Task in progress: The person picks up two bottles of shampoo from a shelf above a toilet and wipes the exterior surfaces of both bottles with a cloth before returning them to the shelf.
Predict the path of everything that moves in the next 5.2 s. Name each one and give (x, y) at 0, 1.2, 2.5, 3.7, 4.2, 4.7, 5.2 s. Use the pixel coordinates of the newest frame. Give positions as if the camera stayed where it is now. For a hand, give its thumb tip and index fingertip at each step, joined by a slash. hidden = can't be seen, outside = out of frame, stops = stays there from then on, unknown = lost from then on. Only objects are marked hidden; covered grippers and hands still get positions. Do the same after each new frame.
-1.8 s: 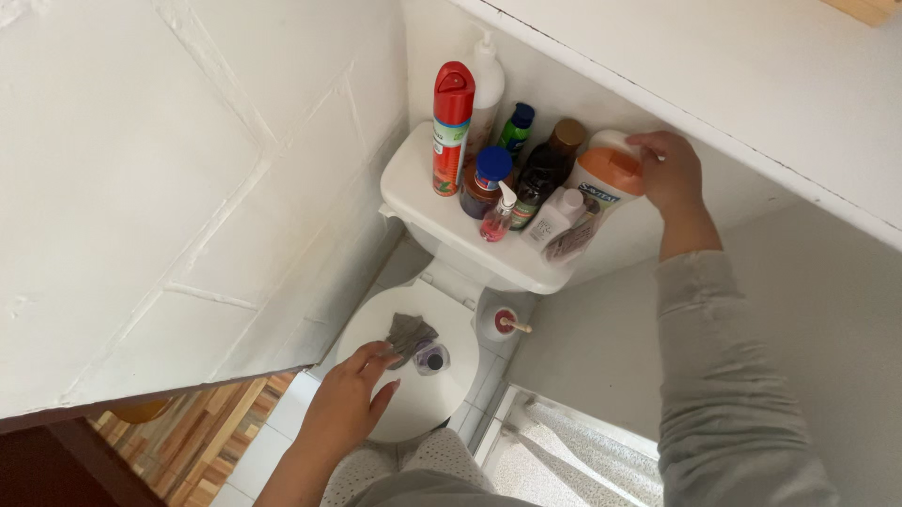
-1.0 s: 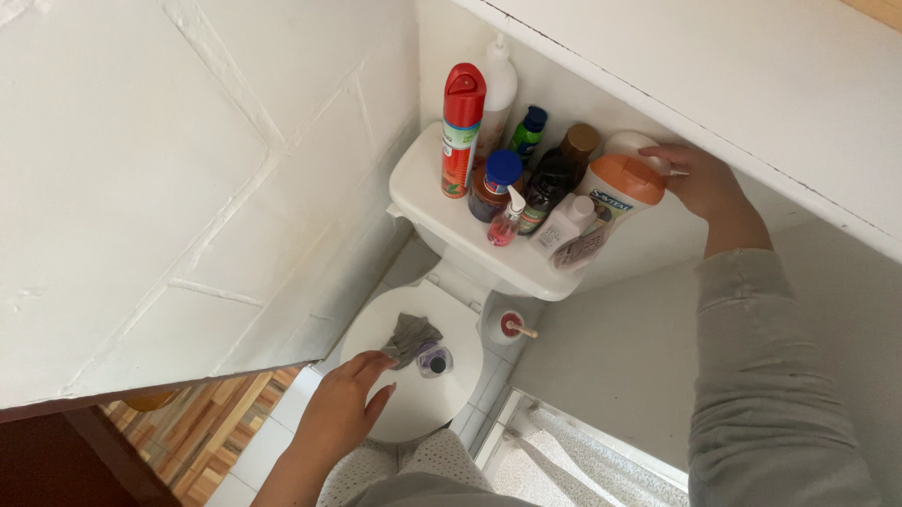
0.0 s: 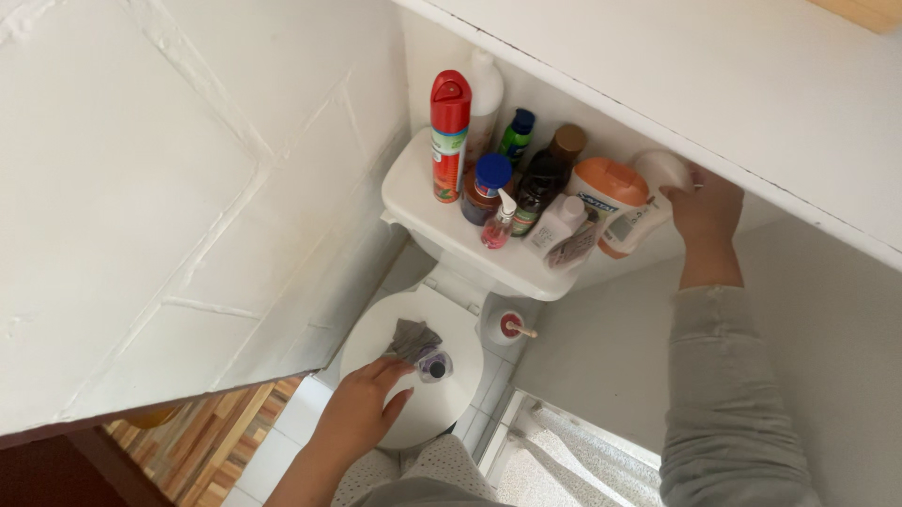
cream Savital shampoo bottle with rounded end and orange cap: (643, 204) (438, 358) (392, 462) (407, 442) (390, 455) (379, 452) (326, 474)
gray cloth: (413, 341) (413, 341) (456, 429) (439, 385) (392, 380) (349, 414) (578, 442)
left hand: (408, 392)/(410, 368) (448, 375)/(455, 325) (358, 447)/(403, 434) (378, 405)/(457, 380) (370, 394)/(449, 384) (359, 395)/(437, 383) (262, 466)/(405, 384)
right hand: (663, 191)/(689, 170) (489, 372)/(495, 358) (458, 432)/(468, 436) (400, 420)/(452, 360) (370, 434)/(400, 376) (301, 455)/(318, 407) (560, 436)/(597, 371)

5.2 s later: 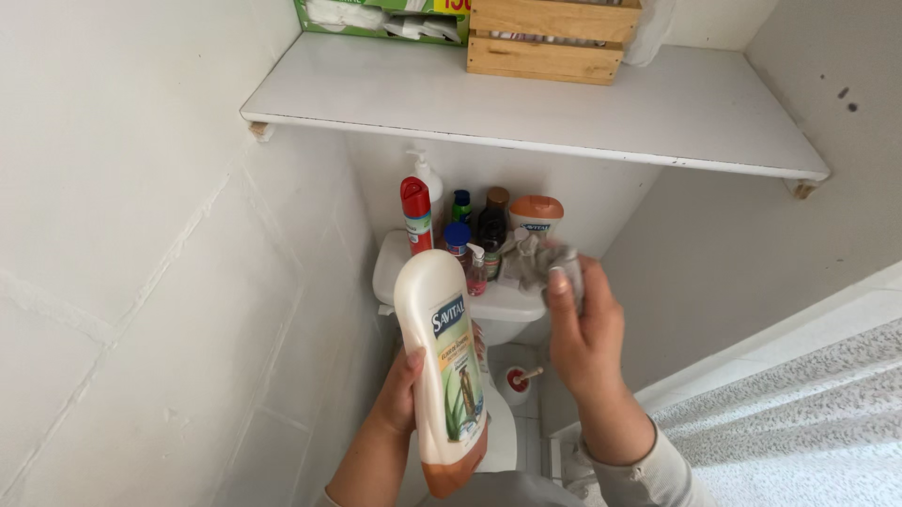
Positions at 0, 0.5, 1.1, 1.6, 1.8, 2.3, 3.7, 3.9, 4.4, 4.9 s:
cream Savital shampoo bottle with rounded end and orange cap: (444, 370) (475, 378) (467, 396) (463, 402) (460, 400) (466, 394) (455, 395) (462, 409) (450, 407) (450, 410)
gray cloth: (552, 268) (487, 311) (482, 271) (469, 286) (475, 279) (489, 349) (413, 329) (428, 307) (517, 307) (474, 321)
left hand: (415, 356)/(464, 317) (467, 377)/(476, 299) (454, 388)/(473, 323) (454, 382)/(469, 328) (449, 387)/(462, 319) (448, 373)/(474, 325) (448, 355)/(461, 304) (416, 355)/(466, 316) (420, 369)/(465, 341) (409, 367)/(466, 345)
right hand: (549, 282)/(553, 253) (472, 333)/(481, 278) (491, 254)/(459, 273) (465, 289)/(447, 267) (486, 280)/(464, 268) (490, 263)/(466, 271) (414, 379)/(416, 313) (441, 323)/(421, 288) (572, 273)/(501, 261) (485, 292)/(482, 270)

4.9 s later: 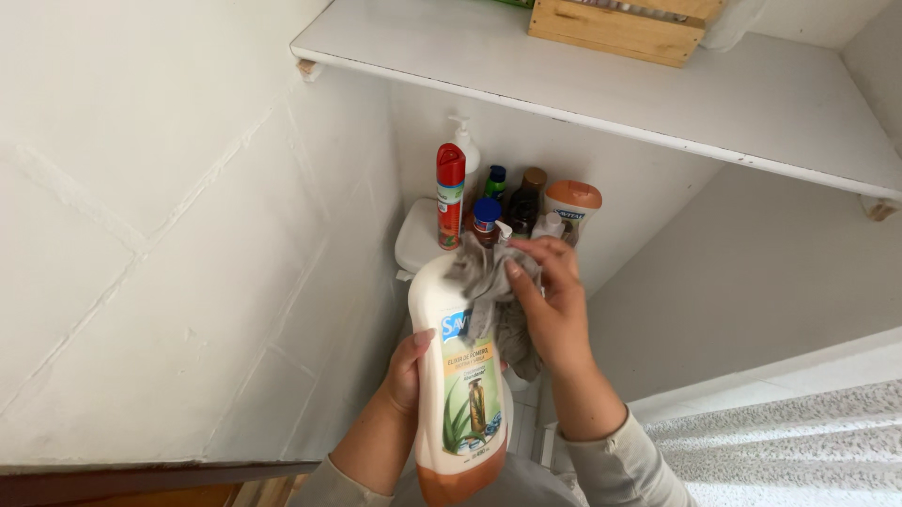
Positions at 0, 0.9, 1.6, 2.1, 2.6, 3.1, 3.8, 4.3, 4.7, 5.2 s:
cream Savital shampoo bottle with rounded end and orange cap: (459, 380) (463, 365) (471, 376) (470, 373) (467, 372) (475, 372) (472, 375) (424, 330) (447, 345) (470, 339)
gray cloth: (496, 296) (487, 288) (482, 250) (486, 243) (493, 246) (493, 253) (451, 277) (418, 297) (446, 253) (488, 253)
left hand: (425, 332)/(484, 319) (462, 336)/(472, 285) (454, 332)/(482, 301) (455, 329)/(492, 295) (456, 337)/(485, 291) (467, 339)/(498, 297) (460, 311)/(505, 321) (381, 285)/(436, 258) (416, 298)/(461, 274) (462, 310)/(461, 260)
right hand: (511, 268)/(511, 245) (483, 330)/(487, 283) (495, 255)/(482, 231) (512, 231)/(487, 225) (520, 236)/(493, 227) (507, 229)/(499, 260) (494, 233)/(491, 258) (419, 342)/(430, 281) (451, 267)/(454, 217) (489, 261)/(485, 224)

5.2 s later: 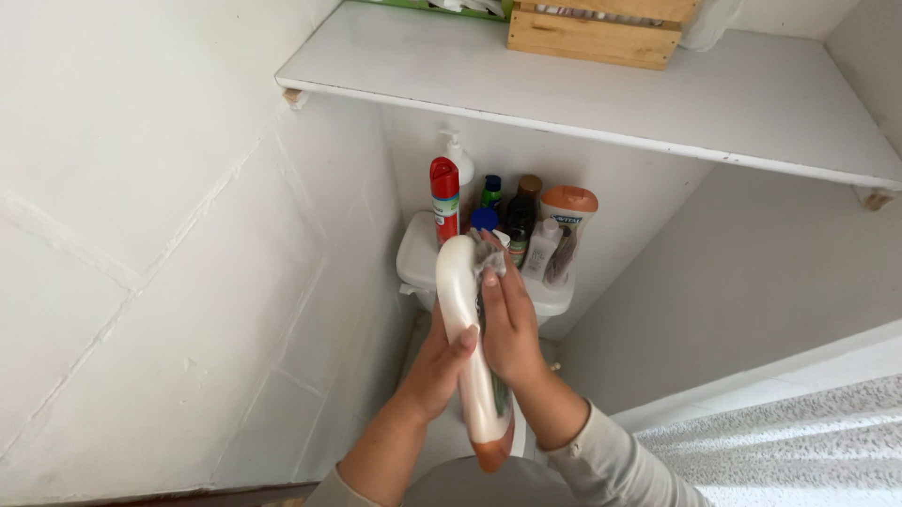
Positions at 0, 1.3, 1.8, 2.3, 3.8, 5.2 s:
cream Savital shampoo bottle with rounded end and orange cap: (474, 352) (466, 359) (468, 347) (418, 309) (388, 289) (409, 313)
gray cloth: (488, 265) (493, 254) (490, 275) (458, 340) (421, 380) (451, 337)
left hand: (464, 323)/(461, 272) (456, 329)/(457, 270) (456, 329)/(457, 269) (384, 305)/(398, 253) (338, 306)/(360, 241) (350, 288)/(401, 243)
right hand: (488, 273)/(483, 236) (487, 280)/(483, 250) (487, 302)/(485, 243) (472, 352)/(459, 293) (433, 415)/(410, 376) (465, 347)/(449, 290)

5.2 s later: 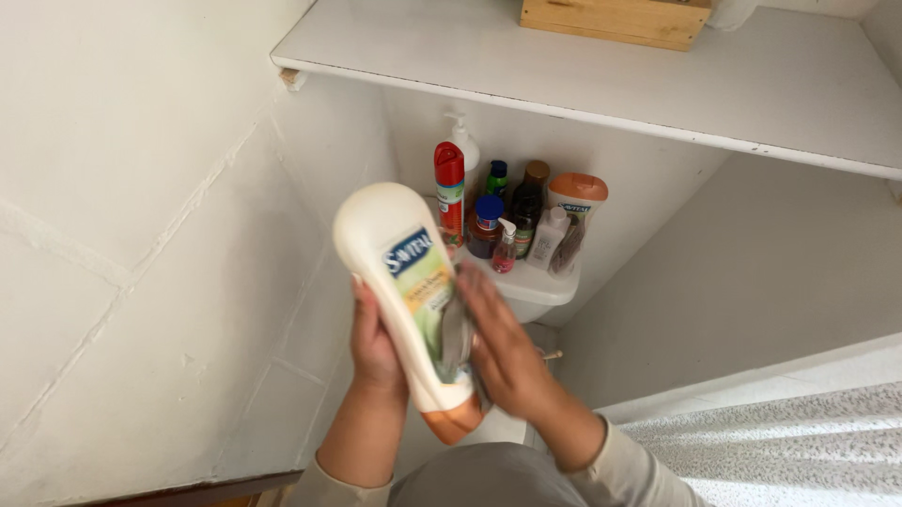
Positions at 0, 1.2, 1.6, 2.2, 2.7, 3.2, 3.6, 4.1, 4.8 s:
cream Savital shampoo bottle with rounded end and orange cap: (413, 306) (458, 342) (405, 298) (461, 345) (460, 354) (427, 315) (445, 307) (429, 307) (467, 349)
gray cloth: (455, 331) (455, 302) (427, 365) (465, 293) (465, 228) (460, 363) (421, 339) (485, 323) (462, 309)
left hand: (352, 280)/(405, 233) (417, 308)/(456, 270) (362, 291)/(402, 251) (430, 329)/(462, 282) (427, 323)/(458, 288) (391, 318)/(422, 264) (413, 323)/(439, 262) (386, 309)/(416, 252) (425, 324)/(456, 280)
right hand: (470, 341)/(454, 283) (479, 316)/(458, 256) (441, 402)/(426, 346) (492, 299)/(471, 234) (478, 235)/(451, 214) (477, 375)/(452, 342) (453, 360)/(424, 308) (482, 355)/(482, 299) (466, 315)/(457, 254)

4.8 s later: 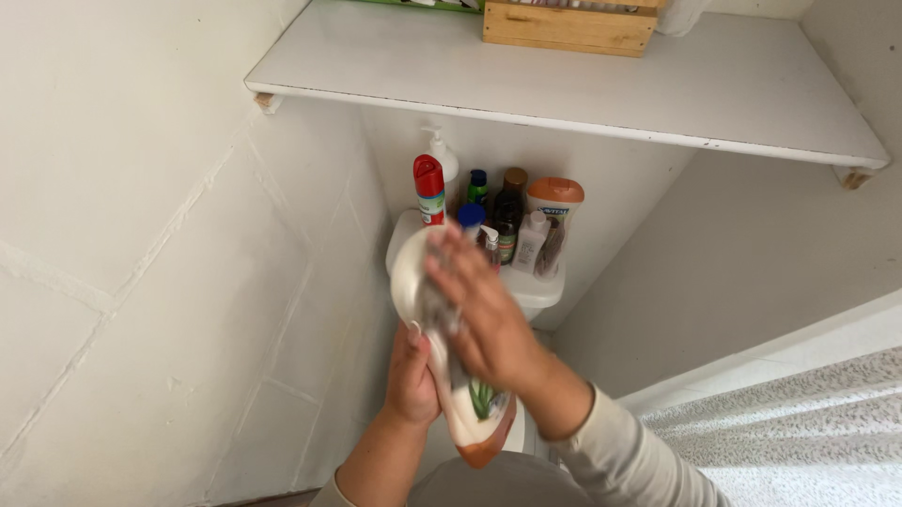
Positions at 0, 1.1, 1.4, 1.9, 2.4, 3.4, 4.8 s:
cream Savital shampoo bottle with rounded end and orange cap: (451, 349) (405, 302) (421, 298) (438, 300) (431, 273) (481, 345) (470, 349)
gray cloth: (440, 310) (489, 343) (496, 355) (466, 391) (532, 366) (491, 206) (520, 243)
left hand: (406, 328)/(435, 282) (346, 293)/(373, 240) (355, 289)/(368, 236) (393, 318)/(450, 238) (389, 302)/(415, 228) (473, 356)/(491, 283) (453, 341)/(473, 289)
right hand: (445, 315)/(430, 256) (484, 349)/(473, 317) (502, 333)/(483, 328) (499, 332)/(448, 330) (537, 306)/(498, 286) (510, 213)/(484, 201) (517, 261)/(519, 222)

